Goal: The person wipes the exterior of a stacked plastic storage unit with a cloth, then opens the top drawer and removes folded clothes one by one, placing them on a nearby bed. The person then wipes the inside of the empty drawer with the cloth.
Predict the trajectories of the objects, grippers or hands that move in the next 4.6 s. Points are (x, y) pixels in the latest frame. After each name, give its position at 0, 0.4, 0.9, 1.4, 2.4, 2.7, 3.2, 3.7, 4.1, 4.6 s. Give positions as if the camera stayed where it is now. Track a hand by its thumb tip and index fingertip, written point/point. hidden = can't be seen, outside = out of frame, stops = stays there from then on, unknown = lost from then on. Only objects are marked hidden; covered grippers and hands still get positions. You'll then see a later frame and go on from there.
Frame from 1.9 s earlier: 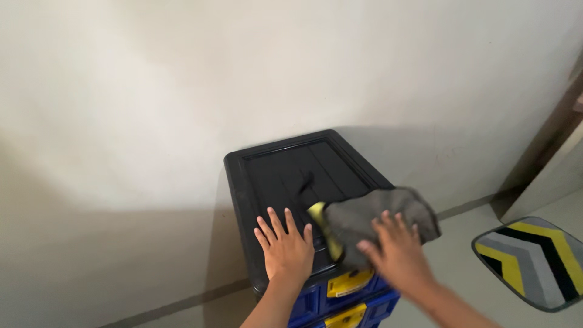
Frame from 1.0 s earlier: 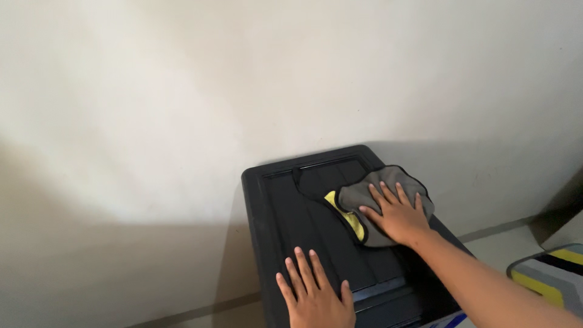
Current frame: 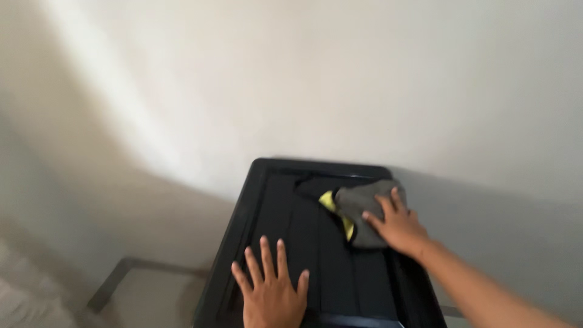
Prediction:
grey and yellow cleaning cloth: (364, 211) (369, 207) (409, 287) (417, 280) (396, 234) (403, 250) (395, 170) (405, 295) (401, 311) (375, 226)
left hand: (305, 269)/(276, 238) (306, 261)/(280, 233) (304, 256)/(280, 230) (317, 282)/(292, 256) (377, 293)/(336, 264) (375, 286)/(334, 256) (377, 286)/(339, 254) (392, 284)/(345, 261) (458, 291)/(416, 243) (436, 279)/(408, 246)
right hand: (365, 215)/(378, 195) (371, 208)/(384, 186) (419, 294)/(440, 256) (429, 283)/(451, 255) (416, 235)/(390, 236) (428, 251)/(394, 255) (406, 176)/(374, 185) (417, 287)/(405, 286) (404, 325)/(385, 301) (364, 238)/(362, 225)

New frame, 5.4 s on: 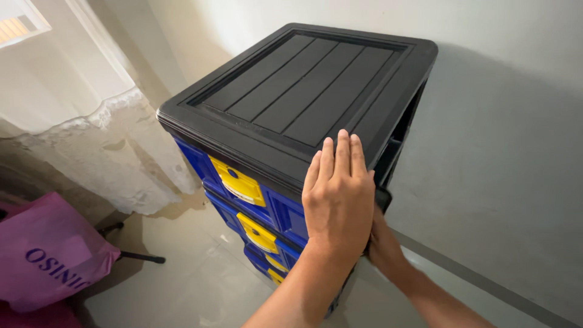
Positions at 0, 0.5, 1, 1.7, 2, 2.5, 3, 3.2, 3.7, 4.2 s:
grey and yellow cleaning cloth: (381, 202) (397, 166) (360, 267) (387, 197) (374, 225) (370, 275) (362, 186) (360, 230) (357, 268) (375, 248)
left hand: (364, 170)/(350, 136) (362, 176)/(352, 144) (344, 236)/(275, 209) (342, 238)/(273, 210) (342, 240)/(275, 213) (335, 212)/(274, 178) (317, 187)/(296, 150) (319, 191)/(300, 155) (338, 199)/(320, 161) (306, 246)/(271, 204)
right hand: (362, 217)/(360, 192) (390, 167)/(395, 146) (358, 262)/(352, 257) (374, 188)/(363, 193) (369, 217)/(351, 220) (379, 270)/(367, 266) (345, 206)/(357, 176) (339, 238)/(352, 212) (361, 252)/(348, 247) (359, 261)/(386, 201)

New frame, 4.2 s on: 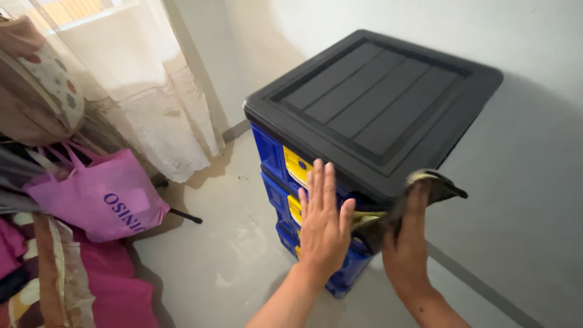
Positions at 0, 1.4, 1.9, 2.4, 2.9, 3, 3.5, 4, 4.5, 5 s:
grey and yellow cleaning cloth: (405, 208) (442, 214) (422, 164) (414, 147) (411, 134) (411, 134) (411, 134) (410, 129) (417, 151) (472, 255)
blue-fronted plastic drawer with yellow handle: (299, 170) (320, 191) (309, 199) (303, 200) (306, 202) (306, 200) (287, 204) (291, 196) (291, 197) (311, 213)
left hand: (350, 201)/(326, 167) (291, 188)/(314, 200) (289, 191)/(316, 210) (272, 208)/(298, 230) (272, 217)/(293, 237) (266, 216)/(289, 233) (214, 179)/(198, 185) (236, 171)/(218, 153) (242, 175)/(222, 149) (257, 166)/(240, 138)
right hand: (388, 220)/(419, 176) (418, 197)/(401, 173) (389, 153)/(379, 132) (375, 138)/(378, 118) (351, 161)/(357, 133) (353, 181)/(361, 151) (376, 229)/(418, 211) (417, 133)/(454, 98) (425, 165)/(443, 158) (506, 253)/(533, 233)

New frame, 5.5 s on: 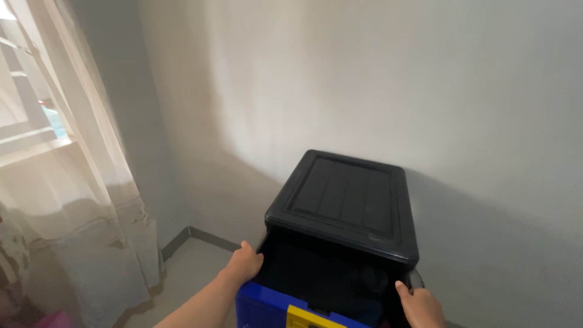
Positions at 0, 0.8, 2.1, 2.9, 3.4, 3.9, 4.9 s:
grey and yellow cleaning cloth: (415, 281) (417, 287) outside hidden hidden hidden hidden
blue-fronted plastic drawer with yellow handle: (328, 282) (331, 291) outside outside outside outside outside
left hand: (260, 255)/(244, 249) (266, 258)/(257, 256) (257, 296)/(254, 294) outside outside (452, 322)/(443, 320) outside
right hand: (402, 284)/(411, 309) (408, 299)/(423, 301) outside outside outside outside unknown

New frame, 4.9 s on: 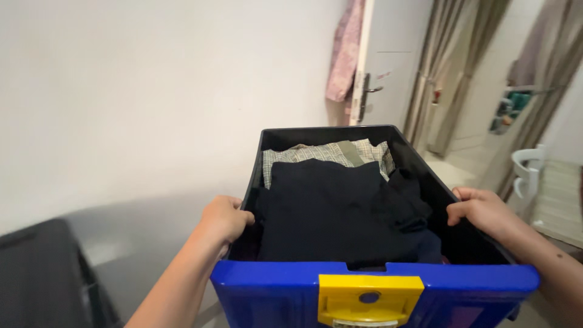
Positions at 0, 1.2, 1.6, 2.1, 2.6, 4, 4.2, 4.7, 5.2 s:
blue-fronted plastic drawer with yellow handle: (357, 237) (536, 243) outside outside outside outside outside outside outside
left hand: (252, 219)/(249, 216) (414, 190)/(415, 189) (499, 185)/(498, 183) (570, 181)/(571, 181) outside outside outside outside outside
right hand: (452, 217)/(455, 214) outside outside outside outside outside outside outside outside

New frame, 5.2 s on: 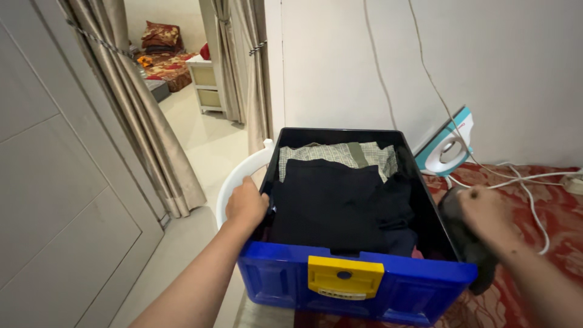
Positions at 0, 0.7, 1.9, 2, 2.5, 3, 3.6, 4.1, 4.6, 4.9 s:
grey and yellow cleaning cloth: (466, 239) (461, 297) stops
folded black garment: (337, 205) (337, 205) (336, 185) (337, 178) (338, 189) (417, 145) outside outside outside outside
left hand: (265, 195)/(251, 189) (296, 209)/(281, 215) (299, 180)/(301, 186) (296, 172)/(299, 178) (292, 172)/(281, 178) (357, 100)/(359, 101) outside (553, 287)/(535, 271) (512, 272)/(511, 269) (446, 185)/(449, 188)
right hand: (463, 190)/(466, 195) (389, 195)/(398, 204) (374, 192)/(372, 197) (378, 186)/(373, 192) (350, 226)/(340, 182) (445, 159)/(417, 120) outside outside outside (515, 241)/(499, 233)

